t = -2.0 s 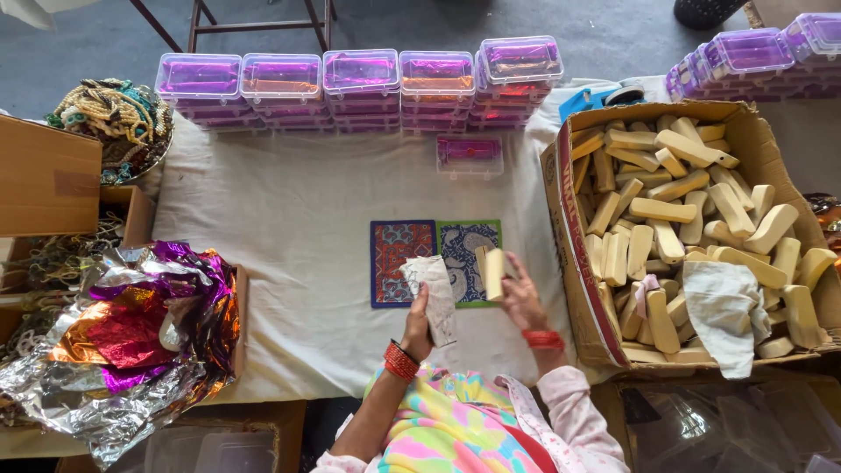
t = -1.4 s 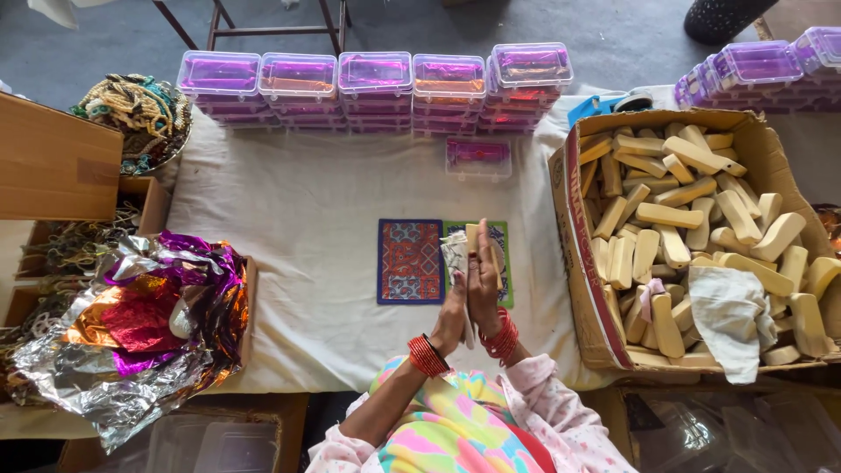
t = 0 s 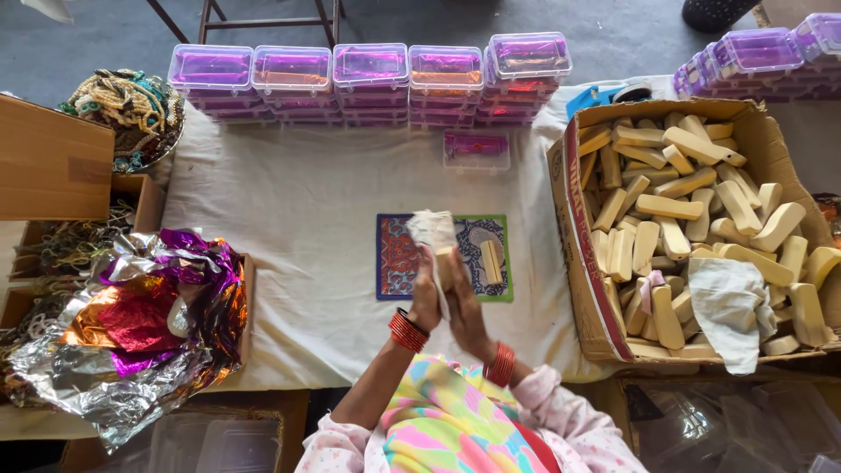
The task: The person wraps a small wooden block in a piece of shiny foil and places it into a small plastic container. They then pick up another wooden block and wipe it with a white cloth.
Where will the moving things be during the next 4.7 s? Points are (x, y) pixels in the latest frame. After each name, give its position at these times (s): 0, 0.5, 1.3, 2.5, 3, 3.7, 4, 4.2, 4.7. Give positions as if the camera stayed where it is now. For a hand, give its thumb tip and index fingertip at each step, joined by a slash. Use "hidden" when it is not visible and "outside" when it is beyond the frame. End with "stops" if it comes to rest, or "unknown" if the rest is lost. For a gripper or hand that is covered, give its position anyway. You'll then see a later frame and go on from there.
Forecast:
pale wooden block: (445, 269) (441, 278) (477, 231) (473, 238) (469, 245) (473, 240) (459, 264) (482, 231) (479, 235)
folded white cloth: (432, 243) (429, 240) (463, 278) (460, 275) (458, 276) (458, 269) (441, 244) (461, 270) (459, 274)
left hand: (421, 253)/(451, 246) (411, 247)/(444, 242) (452, 280)/(473, 274) (452, 272)/(476, 267) (453, 282)/(472, 272) (452, 284)/(463, 270) (430, 267)/(446, 253) (450, 279)/(477, 267) (448, 282)/(472, 273)
right hand: (452, 286)/(458, 252) (449, 295)/(452, 262) (473, 252)/(479, 219) (473, 255)/(480, 223) (477, 253)/(476, 224) (477, 263)/(485, 231) (466, 284)/(474, 253) (483, 252)/(494, 220) (481, 256)/(490, 224)

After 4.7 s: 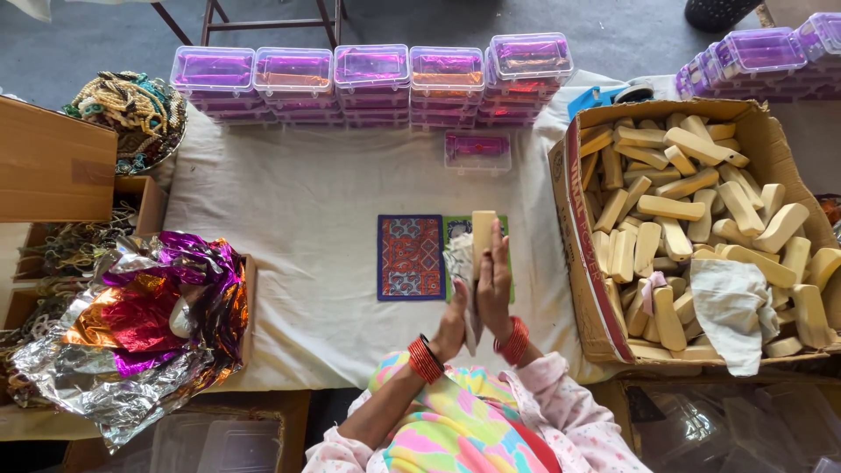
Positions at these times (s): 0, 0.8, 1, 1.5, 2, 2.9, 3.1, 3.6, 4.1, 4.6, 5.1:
pale wooden block: (482, 235) (457, 270) (457, 263) (451, 276) (453, 279) (485, 240) (453, 278) (465, 267) (485, 256) (497, 243) (453, 278)
folded white cloth: (463, 273) (440, 243) (440, 243) (434, 240) (435, 237) (466, 272) (437, 239) (450, 249) (466, 268) (472, 282) (438, 246)
left hand: (451, 282)/(475, 273) (428, 257)/(459, 251) (428, 260)/(460, 253) (423, 258)/(441, 246) (427, 254)/(452, 243) (463, 283)/(481, 263) (428, 256)/(461, 254) (442, 266)/(467, 260) (456, 274)/(476, 263) (456, 275)/(480, 268) (426, 257)/(456, 251)
right hand: (484, 256)/(494, 224) (464, 289)/(475, 257) (463, 286)/(473, 254) (460, 294)/(471, 261) (462, 295)/(474, 262) (480, 265)/(492, 228) (458, 299)/(463, 265) (468, 286)/(477, 254) (474, 273)/(486, 242) (493, 255)/(509, 225) (459, 302)/(460, 271)

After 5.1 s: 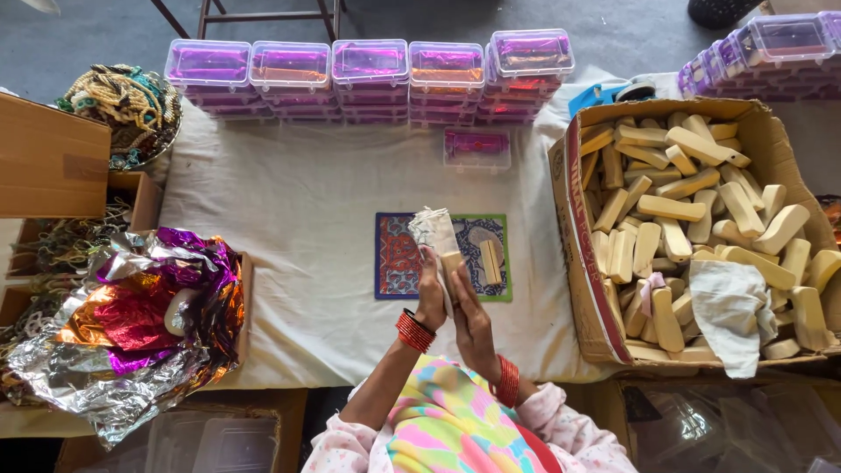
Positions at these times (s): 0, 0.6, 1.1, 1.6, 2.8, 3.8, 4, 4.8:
pale wooden block: (452, 275) (453, 264) (446, 279) (446, 275) (446, 278) (471, 239) (446, 280) (472, 238)
folded white cloth: (436, 242) (439, 239) (437, 239) (435, 241) (435, 238) (459, 261) (431, 234) (458, 262)
left hand: (424, 253)/(455, 247) (426, 247)/(458, 248) (416, 245)/(450, 246) (416, 249)/(450, 247) (419, 254)/(430, 240) (453, 275)/(471, 259) (418, 253)/(423, 237) (451, 277)/(467, 257)
right hand: (458, 299)/(458, 268) (458, 290)/(466, 254) (450, 303)/(458, 266) (451, 297)/(462, 259) (453, 302)/(462, 267) (473, 271)/(482, 237) (449, 310)/(456, 274) (468, 267)/(480, 232)

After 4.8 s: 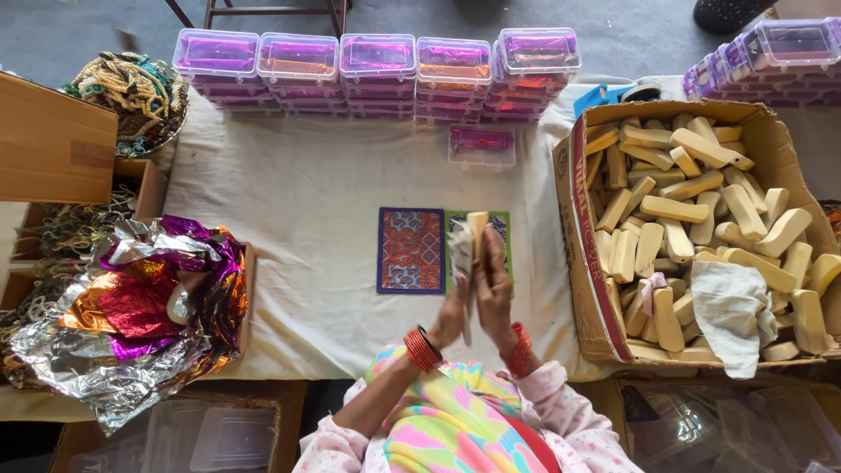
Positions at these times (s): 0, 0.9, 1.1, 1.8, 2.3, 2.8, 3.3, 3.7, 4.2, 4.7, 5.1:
pale wooden block: (478, 236) (459, 257) (457, 259) (483, 244) (460, 261) (458, 273) (461, 267) (491, 228) (501, 223) (494, 227) (451, 271)
folded white cloth: (463, 260) (444, 235) (441, 229) (463, 261) (442, 233) (442, 233) (447, 230) (470, 269) (477, 272) (469, 262) (436, 223)
left hand: (456, 275)/(472, 256) (439, 256)/(464, 247) (433, 250)/(458, 242) (457, 273)/(476, 257) (433, 255)/(457, 246) (433, 252)/(463, 248) (436, 251)/(459, 239) (461, 274)/(481, 269) (465, 276)/(479, 264) (460, 270)/(474, 258) (422, 239)/(442, 229)
right hand: (473, 265)/(486, 231) (463, 283)/(474, 250) (457, 286)/(469, 253) (480, 259)/(494, 229) (462, 280)/(476, 249) (463, 289)/(474, 257) (466, 287)/(478, 253) (486, 252)/(502, 219) (489, 251)/(506, 216) (484, 259)/(498, 222) (454, 292)/(469, 256)

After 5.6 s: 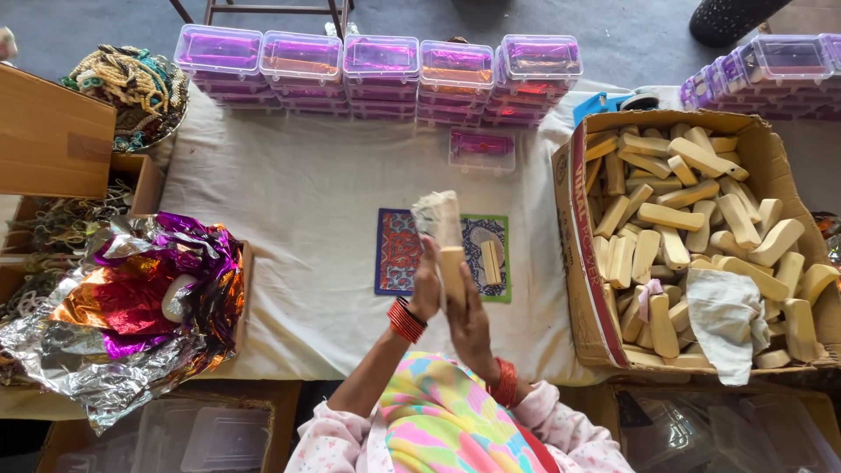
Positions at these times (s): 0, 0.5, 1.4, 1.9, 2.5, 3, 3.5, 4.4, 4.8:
pale wooden block: (452, 273) (464, 257) (469, 241) (452, 267) (451, 261) (443, 274) (458, 254) (448, 250) (447, 280)
folded white cloth: (439, 227) (442, 236) (447, 256) (440, 234) (440, 233) (436, 238) (441, 248) (444, 244) (431, 243)
left hand: (424, 247)/(444, 238) (432, 255)/(450, 246) (436, 262)/(460, 256) (419, 246)/(451, 241) (420, 247)/(453, 243) (415, 243)/(450, 248) (431, 256)/(465, 257) (427, 256)/(457, 253) (413, 250)/(450, 251)
right hand: (457, 294)/(472, 262) (464, 279)/(484, 244) (467, 267)/(485, 233) (455, 291)/(471, 258) (456, 282)/(457, 254) (449, 292)/(453, 262) (462, 275)/(469, 244) (456, 277)/(457, 247) (451, 301)/(459, 269)

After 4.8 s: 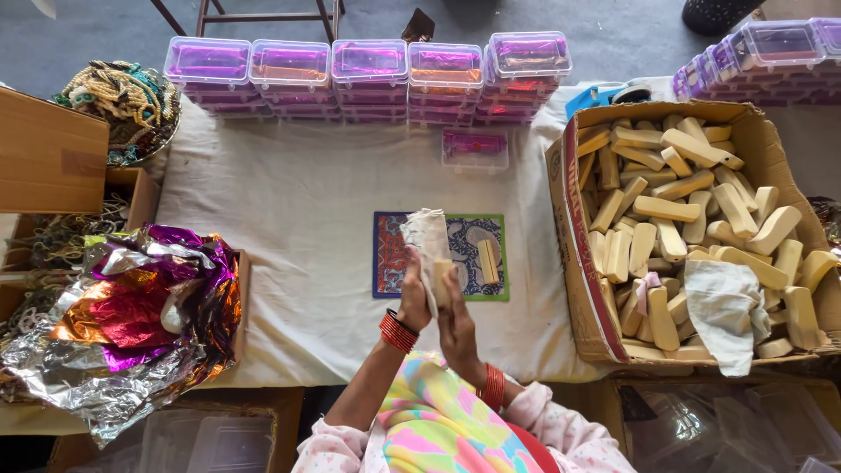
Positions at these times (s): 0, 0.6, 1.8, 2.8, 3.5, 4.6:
pale wooden block: (443, 281) (442, 280) (445, 273) (472, 240) (454, 265) (454, 257)
folded white cloth: (427, 244) (430, 246) (430, 245) (453, 267) (435, 243) (437, 263)
left hand: (409, 251)/(447, 251) (412, 250)/(446, 247) (416, 254)/(450, 254) (447, 277)/(460, 265) (426, 260)/(446, 248) (430, 273)/(453, 265)
right hand: (448, 301)/(455, 269) (447, 300)/(454, 270) (450, 297)/(452, 269) (472, 264)/(485, 234) (456, 289)/(468, 256) (457, 283)/(461, 251)

